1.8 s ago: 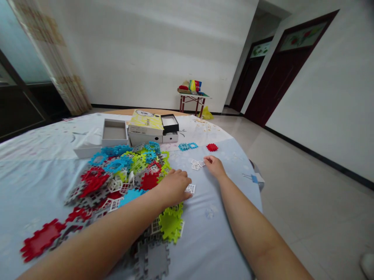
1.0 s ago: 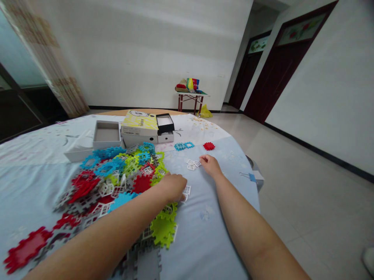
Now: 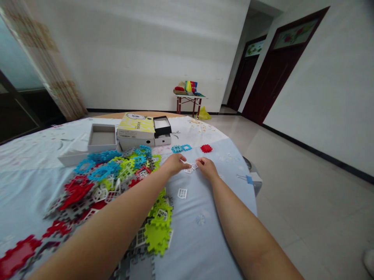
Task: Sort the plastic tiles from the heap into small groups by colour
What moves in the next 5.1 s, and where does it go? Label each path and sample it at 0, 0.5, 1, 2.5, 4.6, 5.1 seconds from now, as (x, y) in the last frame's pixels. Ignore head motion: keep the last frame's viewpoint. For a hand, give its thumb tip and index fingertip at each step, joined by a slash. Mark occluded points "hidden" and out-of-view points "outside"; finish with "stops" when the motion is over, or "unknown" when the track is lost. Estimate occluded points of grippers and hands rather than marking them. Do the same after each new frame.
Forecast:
white window piece: (186, 163) (189, 170) (189, 170) hidden hidden hidden
green frame tile: hidden hidden hidden (153, 178) (210, 156) (204, 153)
left hand: (190, 167)/(184, 163) (189, 192)/(181, 188) (182, 198)/(185, 189) (109, 189)/(112, 183) unknown
right hand: (198, 163)/(196, 162) (198, 162)/(196, 161) (198, 162)/(196, 161) (160, 185)/(158, 172) (208, 156)/(211, 154) (203, 153)/(205, 153)

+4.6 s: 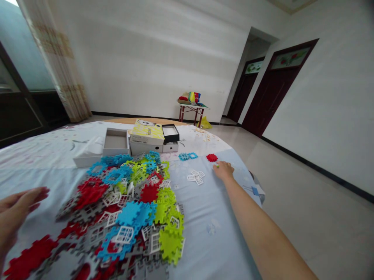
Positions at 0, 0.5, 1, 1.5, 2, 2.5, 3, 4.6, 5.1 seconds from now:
green frame tile: (167, 194) (167, 194) (167, 194) (167, 195) (178, 182) (188, 191) (183, 193) (220, 167) (221, 168)
right hand: (215, 165)/(217, 164) (210, 162)/(211, 162) (192, 173)/(191, 170) (166, 202)/(165, 189) (179, 184)/(182, 181) (183, 207)/(181, 191) (179, 203)/(176, 186) (220, 171)/(223, 164) (222, 171)/(223, 164)

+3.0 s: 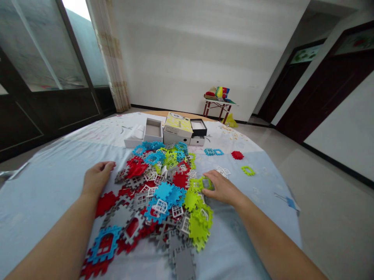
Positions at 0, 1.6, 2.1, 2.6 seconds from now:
green frame tile: (207, 184) (247, 167) (248, 167) (251, 168)
left hand: (115, 164)/(114, 165) (123, 163)/(122, 164) unknown
right hand: (205, 191)/(202, 175) (247, 171)/(251, 165) (249, 171)/(252, 164) (227, 169)/(226, 162)

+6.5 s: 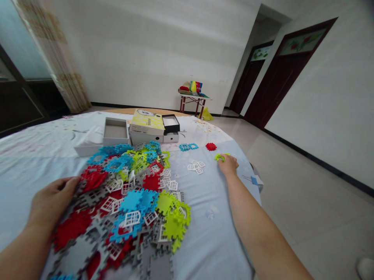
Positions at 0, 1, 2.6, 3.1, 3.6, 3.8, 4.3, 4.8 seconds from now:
solid green tile: (165, 202) (176, 176) (228, 154) stops
bunch of green tiles: (176, 222) (176, 222) (176, 222) (176, 222) (176, 222) (176, 222) (178, 221) (173, 190)
right hand: (220, 159)/(220, 155) (178, 177)/(175, 170) (228, 156)/(233, 150) (229, 157)/(231, 153) (193, 161)/(191, 159) (176, 184)/(175, 179) (180, 236)/(164, 200) (165, 193)/(167, 179)

